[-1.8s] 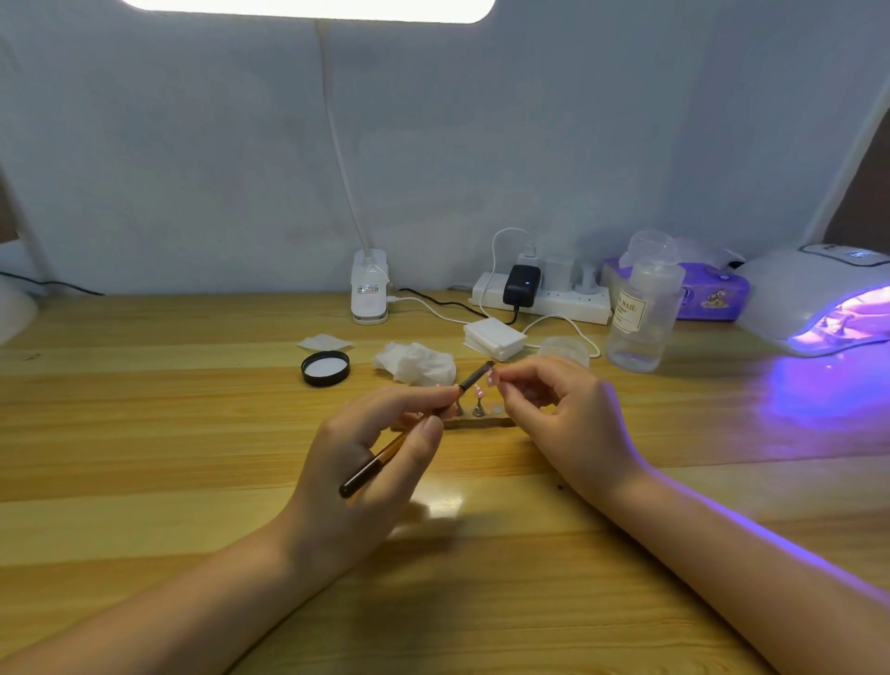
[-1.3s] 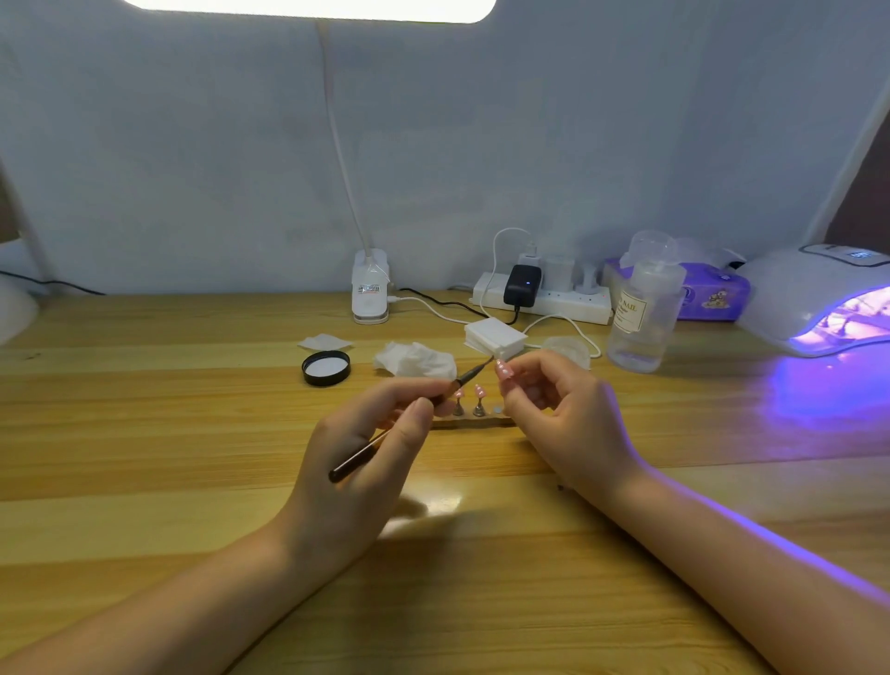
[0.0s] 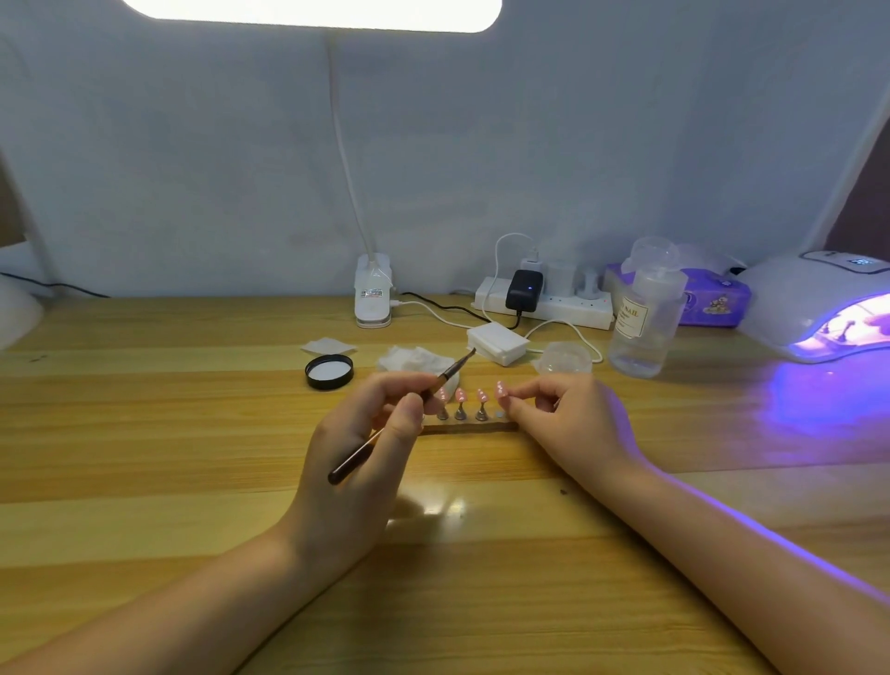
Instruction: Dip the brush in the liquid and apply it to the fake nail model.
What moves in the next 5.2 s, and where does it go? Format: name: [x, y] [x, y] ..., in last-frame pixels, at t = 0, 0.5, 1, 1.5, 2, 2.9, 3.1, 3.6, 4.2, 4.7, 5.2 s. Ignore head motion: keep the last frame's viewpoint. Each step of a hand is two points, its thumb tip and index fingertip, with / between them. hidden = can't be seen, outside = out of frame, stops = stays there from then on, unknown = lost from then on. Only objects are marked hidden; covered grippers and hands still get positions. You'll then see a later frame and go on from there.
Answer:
brown-handled nail brush: [402, 416] [404, 418] [388, 407] [386, 404] [442, 419] [526, 388] [539, 370] [525, 365] [506, 359] [559, 328] [541, 361]
crumpled white tissue: [419, 362] [419, 362] [419, 362] [419, 362] [419, 362] [439, 376] [421, 313] [511, 346] [475, 336] [428, 347] [524, 395]
left hand: [417, 399]/[443, 379] [420, 402]/[443, 379] [410, 390]/[427, 373] [401, 393]/[409, 367] [466, 422]/[465, 405] [420, 366]/[430, 358] [387, 307]/[391, 317] [488, 365]/[482, 323] [464, 318]/[472, 391] [419, 321]/[442, 322] [530, 388]/[552, 343]
right hand: [498, 390]/[501, 398] [499, 395]/[500, 403] [516, 405]/[518, 395] [538, 387]/[517, 397] [491, 374]/[452, 326] [504, 388]/[469, 335] [505, 391]/[464, 358] [509, 398]/[483, 372] [466, 388]/[429, 401] [484, 353]/[468, 321] [496, 403]/[471, 335]

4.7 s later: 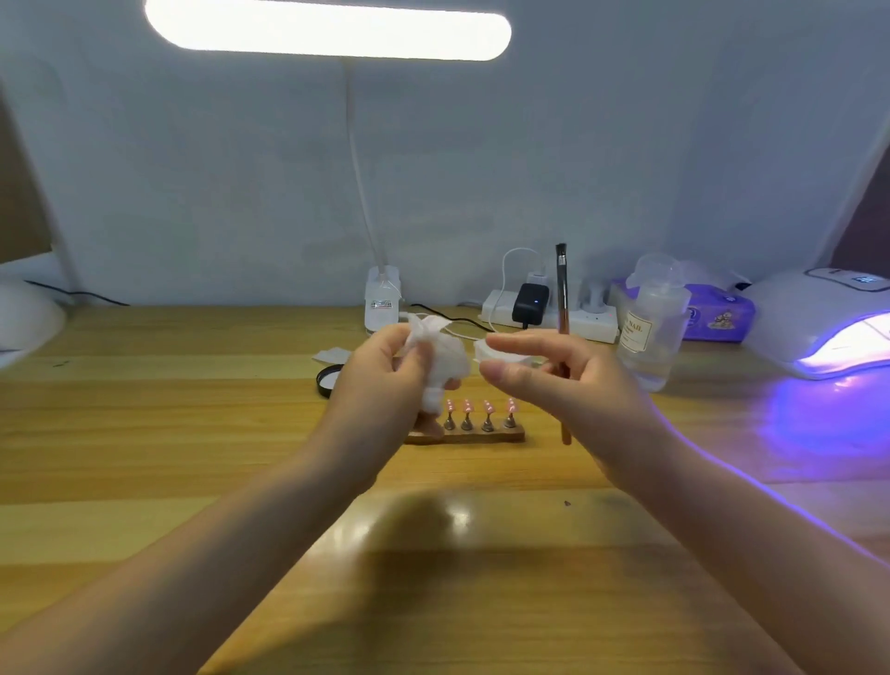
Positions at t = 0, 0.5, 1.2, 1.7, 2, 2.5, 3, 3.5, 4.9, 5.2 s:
brown-handled nail brush: [563, 344] [546, 374] [544, 370] [558, 351] [569, 348] [569, 338] [555, 373] [505, 406] [399, 394] [404, 397]
crumpled white tissue: [437, 359] [530, 408] [496, 401] [476, 452] [481, 432] [438, 369] [430, 373] stops
pink fake nail on metal stand: [510, 415] [510, 415] [510, 415] [510, 415] [510, 415] [510, 415] [510, 415] hidden [511, 410] [525, 404]
left hand: [429, 335]/[450, 335] [535, 401]/[557, 358] [503, 367]/[512, 380] [512, 425]/[522, 413] [505, 391]/[502, 397] [436, 339]/[436, 356] [389, 333]/[402, 317] [530, 437]/[514, 418] [424, 403]/[418, 368] [436, 413]/[427, 371]
right hand: [491, 366]/[476, 335] [502, 414]/[479, 348] [465, 434]/[468, 360] [491, 422]/[492, 350] [489, 406]/[504, 329] [482, 397]/[503, 316] [546, 327]/[494, 346] [545, 322]/[451, 351] [500, 417]/[501, 419] [499, 409]/[508, 418]

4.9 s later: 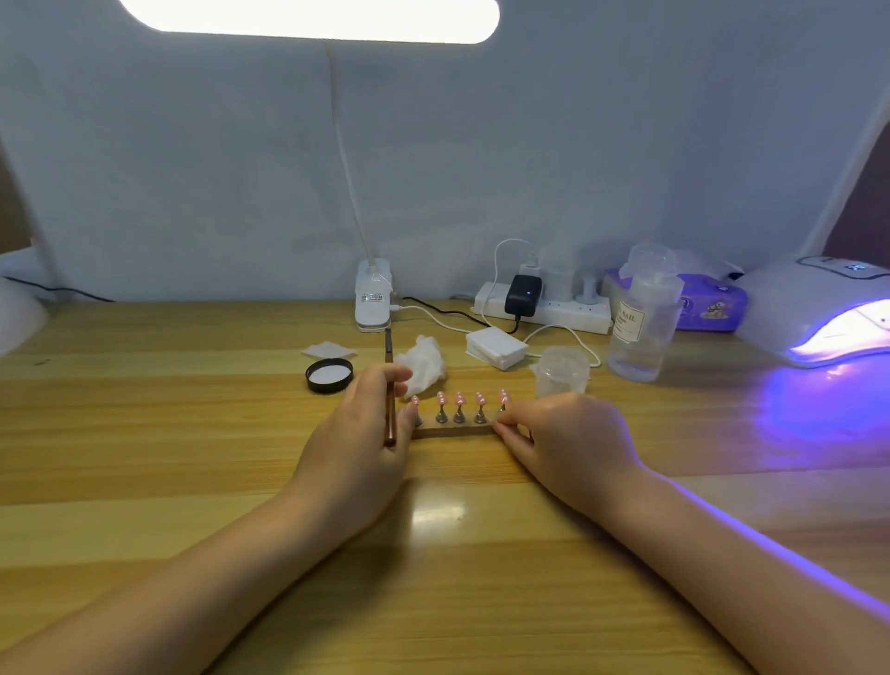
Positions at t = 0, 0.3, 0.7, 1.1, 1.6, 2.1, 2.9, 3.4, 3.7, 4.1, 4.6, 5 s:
brown-handled nail brush: [389, 388] [394, 391] [394, 393] [394, 404] [420, 435] [417, 442] [407, 429] [411, 441] [417, 435] [412, 430] stops
pink fake nail on metal stand: [503, 402] [518, 397] [519, 393] [515, 389] hidden hidden hidden hidden hidden hidden hidden hidden
pink fake nail on metal stand: [480, 408] [496, 404] [493, 407] [496, 409] [492, 392] [492, 393] [493, 393] [492, 390] stops
left hand: [415, 396]/[409, 361] [427, 407]/[418, 365] [427, 408]/[416, 365] [419, 394]/[426, 368] [444, 421]/[457, 399] [434, 422]/[455, 420] [415, 402]/[440, 406] [425, 420]/[449, 416] [434, 415]/[455, 401] [429, 409]/[450, 402] [420, 402]/[445, 403] [427, 408]/[451, 402]
right hand: [492, 410]/[494, 412] [491, 402]/[501, 411] [491, 399]/[493, 403] [499, 405]/[496, 404] [487, 398]/[486, 392] [491, 398]/[491, 392] [488, 403]/[486, 396] [495, 399]/[490, 392] stops

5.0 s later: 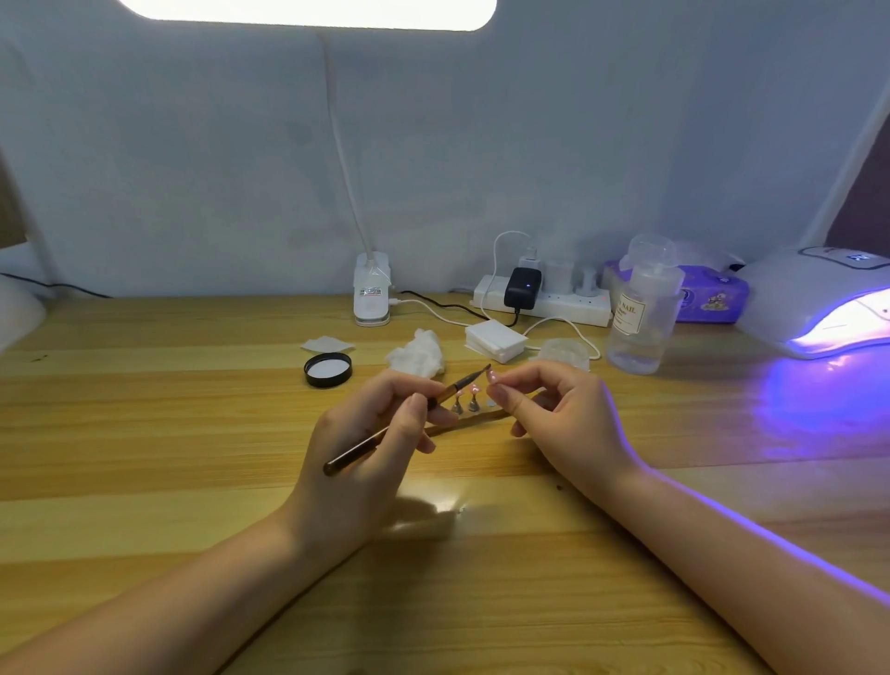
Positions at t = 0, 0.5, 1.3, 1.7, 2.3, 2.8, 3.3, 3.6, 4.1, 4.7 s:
brown-handled nail brush: [407, 419] [415, 421] [413, 421] [411, 427] [415, 424] [415, 434] [413, 443] [419, 428] [410, 435] [414, 425]
left hand: [424, 400]/[450, 395] [434, 407]/[459, 387] [429, 404]/[450, 392] [421, 403]/[452, 404] [430, 407]/[457, 397] [433, 414]/[456, 408] [431, 417]/[460, 411] [434, 408]/[456, 397] [423, 405]/[454, 408] [432, 407]/[456, 393]

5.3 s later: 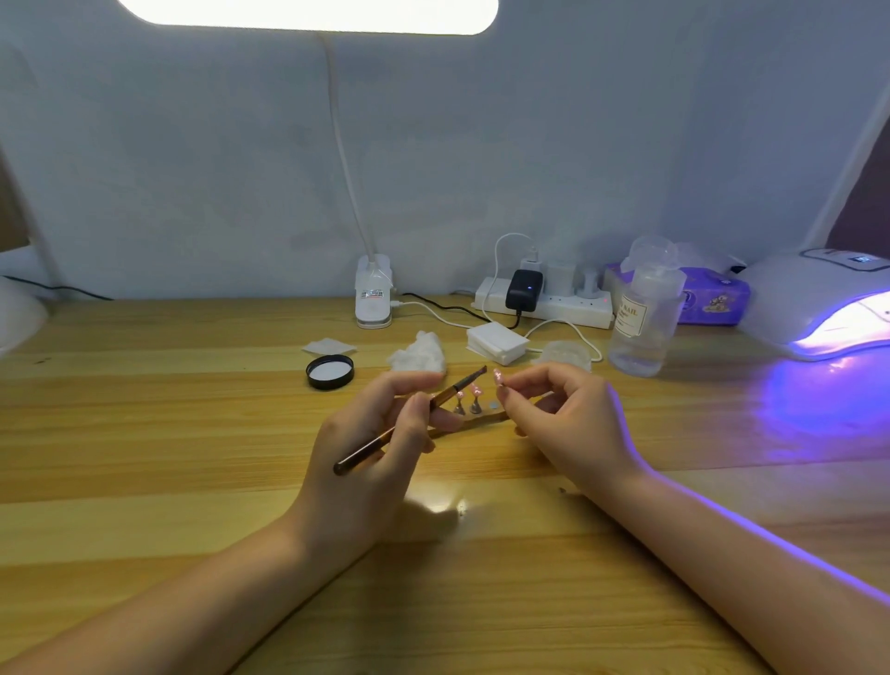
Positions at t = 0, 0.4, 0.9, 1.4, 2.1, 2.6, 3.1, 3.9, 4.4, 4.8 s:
left hand: [425, 398]/[447, 380] [429, 406]/[460, 404] [432, 407]/[456, 391] [426, 402]/[453, 392] [434, 417]/[464, 407] [435, 414]/[463, 399] [442, 414]/[463, 392] [427, 407]/[458, 405] [432, 409]/[459, 398] [435, 413]/[459, 392]

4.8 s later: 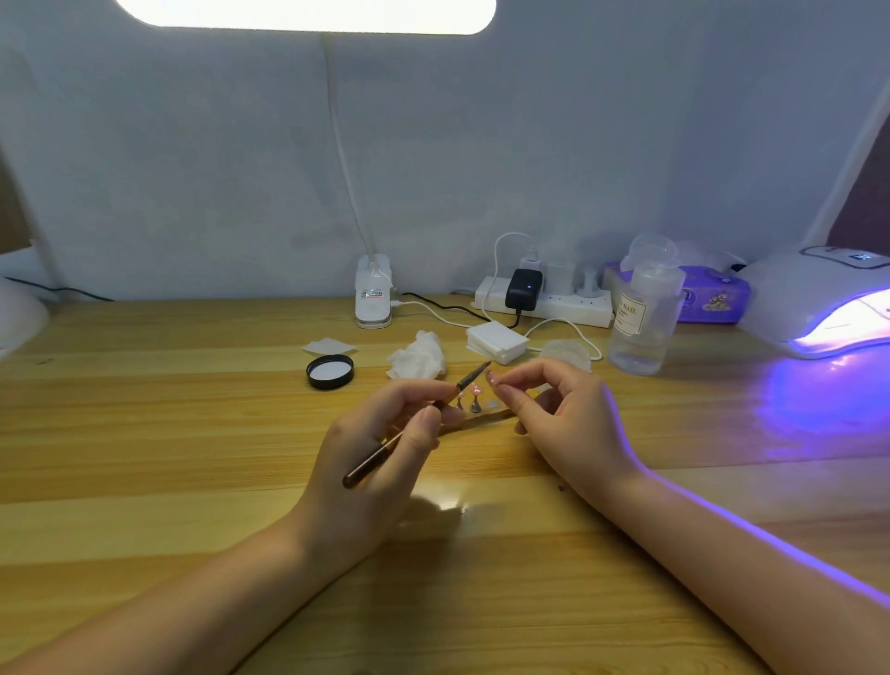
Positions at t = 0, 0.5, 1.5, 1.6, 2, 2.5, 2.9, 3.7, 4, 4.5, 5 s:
brown-handled nail brush: [416, 425] [416, 434] [409, 401] [411, 402] [417, 409] [404, 403] [408, 361] [544, 301] [541, 307] [509, 274] [503, 289]
left hand: [435, 412]/[458, 391] [433, 414]/[460, 406] [441, 444]/[435, 373] [439, 444]/[436, 376] [446, 451]/[445, 388] [437, 431]/[427, 379] [434, 353]/[451, 342] [545, 303]/[544, 321] [545, 307]/[541, 325] [519, 271]/[520, 286] [510, 298]/[515, 305]
right hand: [499, 387]/[497, 382] [500, 387]/[498, 380] [498, 384]/[493, 381] [498, 385]/[495, 382] [498, 394]/[495, 396] [503, 404]/[508, 409] [496, 411]/[510, 422] [501, 414]/[542, 435] stops

